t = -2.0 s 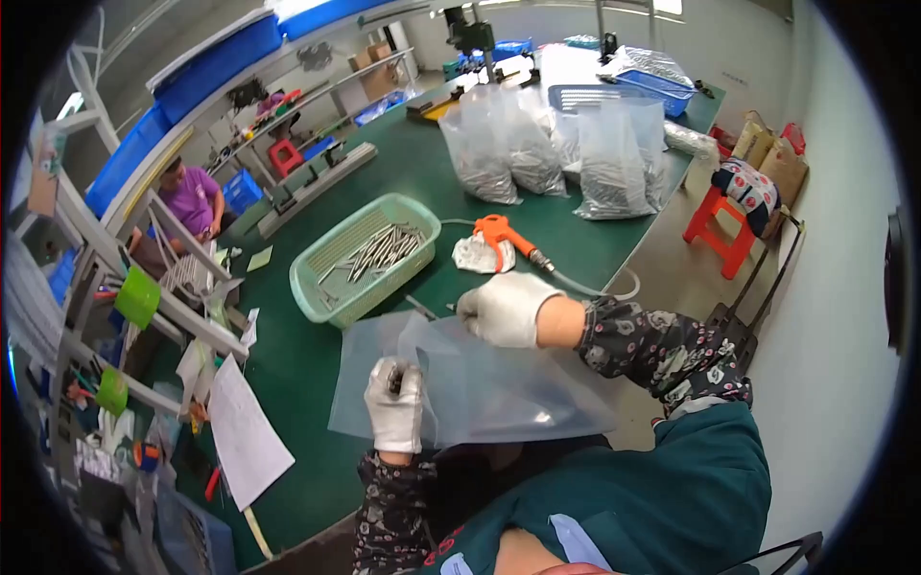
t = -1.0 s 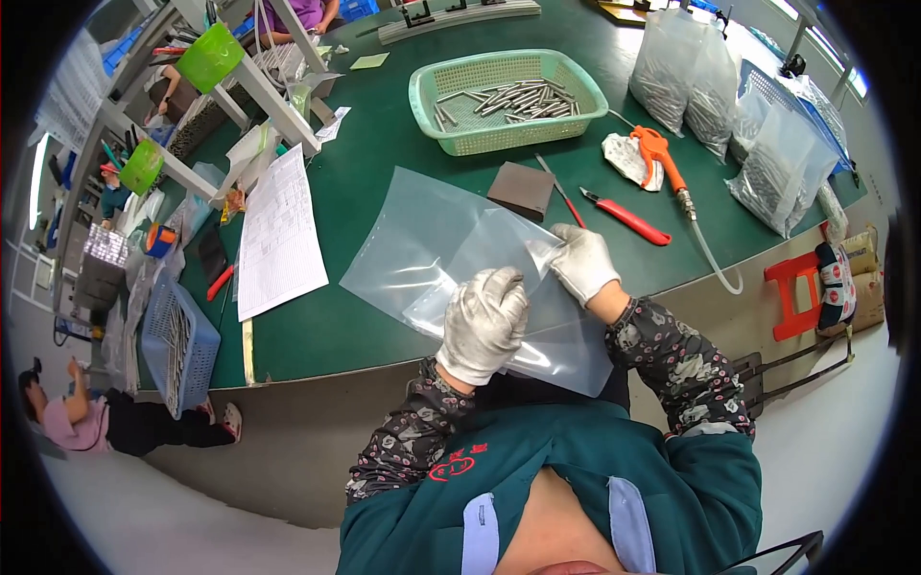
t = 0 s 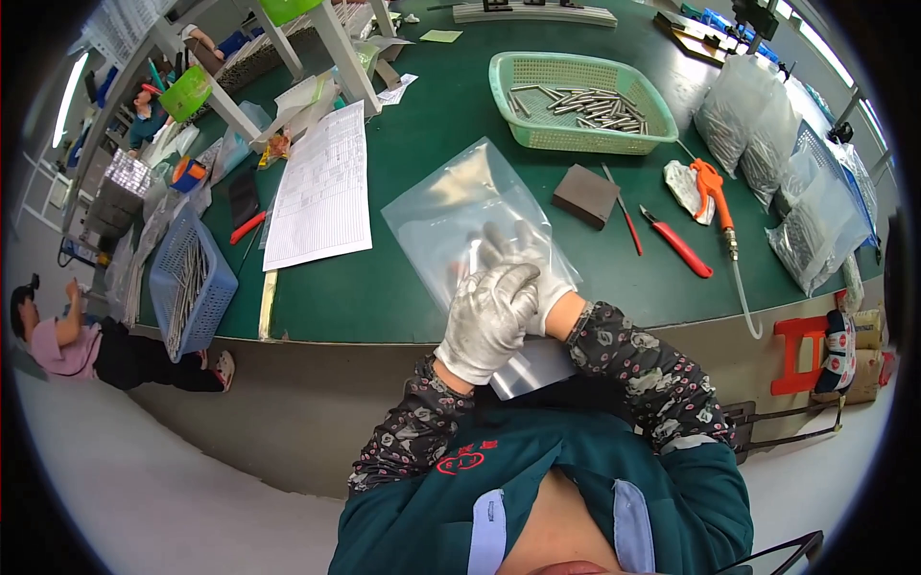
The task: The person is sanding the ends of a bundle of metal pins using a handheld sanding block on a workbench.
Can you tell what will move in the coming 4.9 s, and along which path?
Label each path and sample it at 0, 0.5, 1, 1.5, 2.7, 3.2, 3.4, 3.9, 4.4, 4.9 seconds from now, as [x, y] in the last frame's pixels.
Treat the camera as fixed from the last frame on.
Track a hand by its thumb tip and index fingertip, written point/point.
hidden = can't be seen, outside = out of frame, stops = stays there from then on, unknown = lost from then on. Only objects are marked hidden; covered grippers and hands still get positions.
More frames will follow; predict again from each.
clear plastic bag: [478, 252] [468, 250] [477, 267] [473, 244] [484, 242] [486, 242] [495, 244] [489, 241] [483, 217] [423, 153]
left hand: [524, 306]/[531, 290] [527, 316]/[530, 300] [543, 315]/[544, 304] [524, 316]/[527, 297] [520, 308]/[519, 286] [537, 294]/[537, 273] [545, 293]/[544, 275] [538, 305]/[542, 289] [510, 276]/[512, 261] [452, 232]/[448, 204]
right hand: [483, 307]/[466, 272] [491, 341]/[469, 304] [496, 326]/[475, 280] [497, 321]/[477, 274] [516, 383]/[496, 323] [532, 332]/[535, 319] [546, 319]/[544, 304] [507, 342]/[493, 292] [481, 302]/[460, 255] [623, 342]/[625, 316]

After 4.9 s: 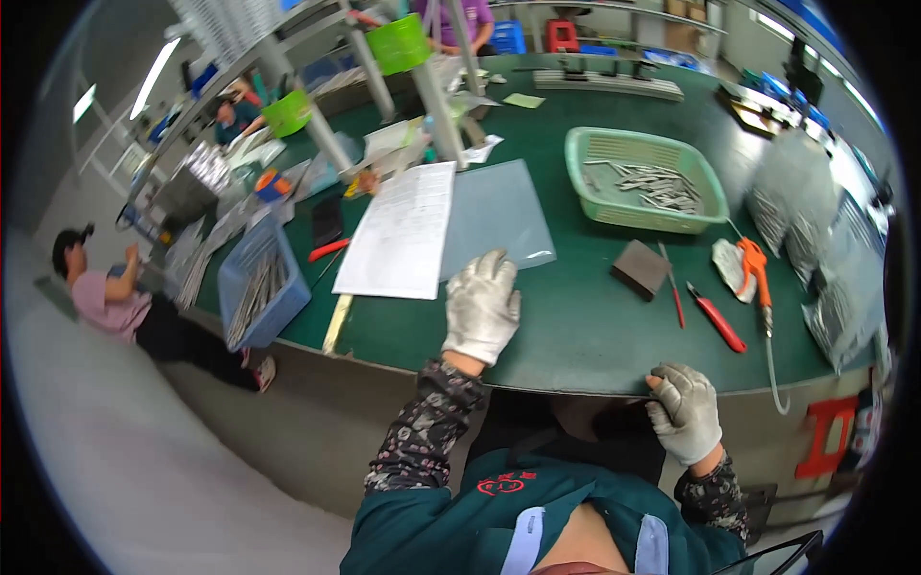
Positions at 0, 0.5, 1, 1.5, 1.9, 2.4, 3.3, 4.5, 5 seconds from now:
left hand: [508, 293]/[507, 268] [625, 298]/[639, 276] [712, 253]/[721, 236] [690, 244]/[697, 227] [689, 225]/[694, 205] [696, 211]/[700, 198] [675, 225]/[679, 216] [661, 240]/[667, 227] [659, 240]/[668, 229]
right hand: [652, 405]/[655, 380] [757, 367]/[765, 355] [872, 275]/[873, 270] [852, 266]/[847, 262] [844, 298]/[837, 290] [841, 301]/[840, 298] [824, 276]/[820, 271] [820, 271]/[810, 254] [820, 267]/[815, 263]

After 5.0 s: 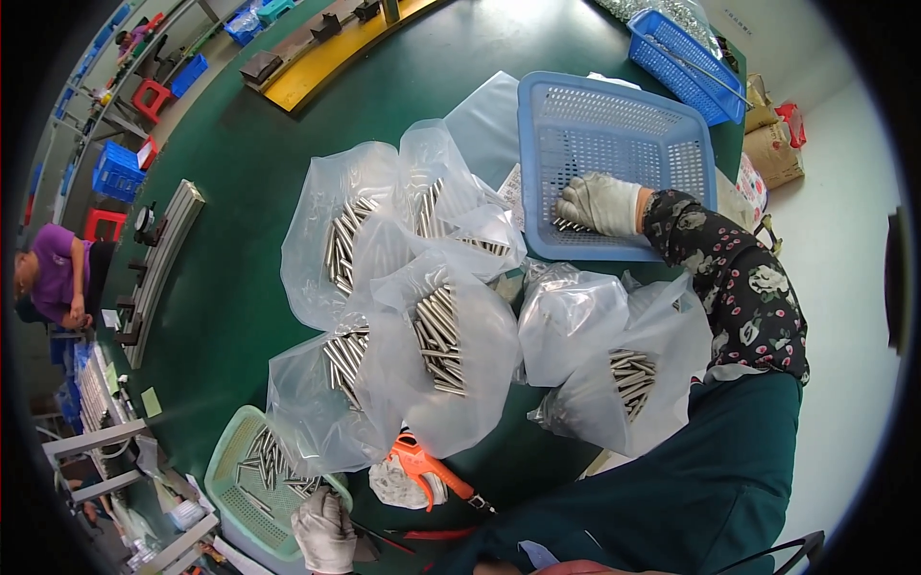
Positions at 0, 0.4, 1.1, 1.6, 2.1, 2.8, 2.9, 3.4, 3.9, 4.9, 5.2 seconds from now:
bundle of metal pins: [573, 216] [572, 199] [715, 213] outside outside outside outside outside outside outside outside
left hand: [338, 516]/[332, 500] [337, 519]/[331, 504] [353, 532]/[344, 524] outside/[375, 525] outside/[343, 557] [404, 573]/[372, 554] [403, 568]/[371, 551] [389, 570]/[342, 555] [385, 554]/[353, 546] [380, 561]/[343, 547] [384, 560]/[346, 546]
right hand: [575, 214]/[562, 206] [583, 192]/[566, 185] [655, 196]/[641, 163] [405, 569]/[384, 538] outside/[347, 565] [392, 556]/[378, 547] [390, 554]/[376, 545] [385, 562]/[372, 554] [390, 561]/[380, 552] [388, 563]/[386, 555] [381, 560]/[371, 547]

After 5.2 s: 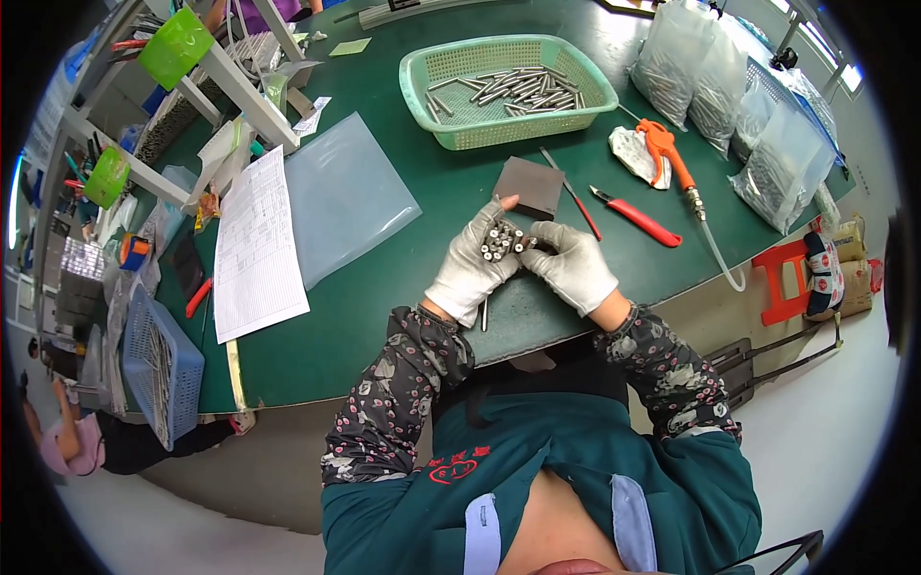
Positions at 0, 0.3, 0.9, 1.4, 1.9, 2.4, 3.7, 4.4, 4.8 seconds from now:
bundle of metal pins: [501, 241] [501, 240] [484, 238] [489, 234] [482, 223] [486, 241] stops
single metal pin: [485, 312] [485, 312] [485, 312] [485, 312] [483, 298] [520, 240] hidden hidden hidden
left hand: [524, 264]/[511, 199] [523, 261]/[505, 188] [506, 227]/[486, 180] [514, 236]/[492, 181] [509, 240]/[490, 190] [513, 264]/[484, 185] [528, 262]/[471, 177] [513, 262]/[490, 184] [511, 261]/[487, 187]
right hand: [524, 257]/[524, 233] [524, 257]/[530, 235] [522, 243]/[509, 230] [526, 243]/[505, 206] [483, 306]/[503, 297] [517, 248]/[516, 233] [505, 239]/[500, 230] [512, 218]/[510, 206] [512, 235]/[506, 223]

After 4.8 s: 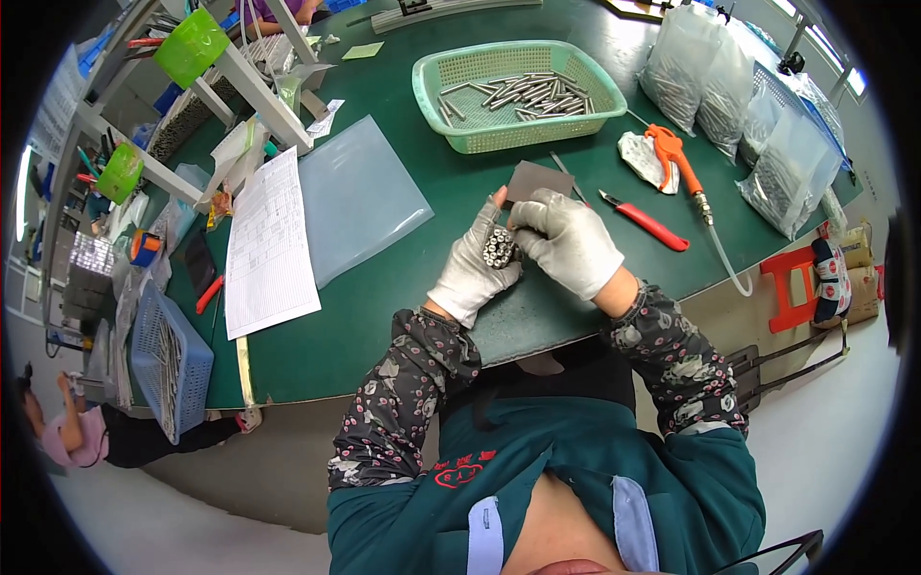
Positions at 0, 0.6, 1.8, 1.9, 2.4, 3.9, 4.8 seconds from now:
left hand: [521, 265]/[498, 191] [523, 262]/[496, 184] [526, 252]/[483, 182] [524, 246]/[481, 186] [525, 252]/[488, 182] [506, 264]/[490, 205] [503, 274]/[448, 188]
right hand: [522, 238]/[517, 226] [528, 228]/[520, 217] [526, 240]/[523, 233] [524, 240]/[521, 234] [528, 231]/[525, 223] [515, 260]/[511, 246] [530, 222]/[525, 196]

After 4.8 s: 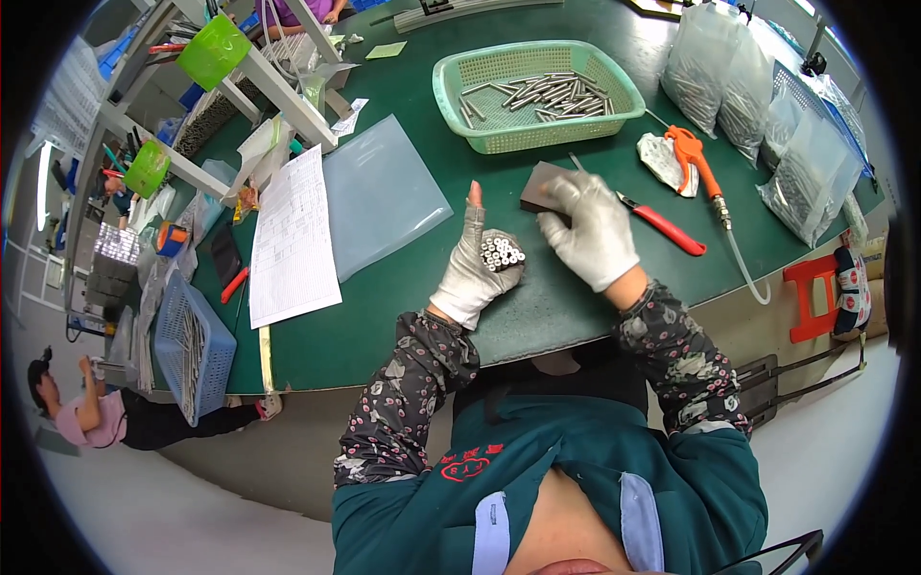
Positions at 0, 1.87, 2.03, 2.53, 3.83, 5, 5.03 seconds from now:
bundle of metal pins: [501, 253] [488, 249] [488, 252] [491, 237] [500, 413] stops
orange air blow gun: [692, 155] [692, 155] [686, 155] [753, 135] [601, 405] [611, 394] [610, 397]
left hand: [520, 273]/[467, 186] [505, 265]/[480, 201] [502, 268]/[483, 200] [503, 255]/[479, 185] [503, 423]/[492, 373] [505, 418]/[507, 387] [505, 418]/[506, 388]
right hand: [547, 221]/[542, 195] [699, 201]/[711, 181] [697, 184]/[708, 181] [744, 176]/[744, 167] [616, 421]/[630, 407] [627, 411]/[638, 393] [629, 415]/[635, 397]

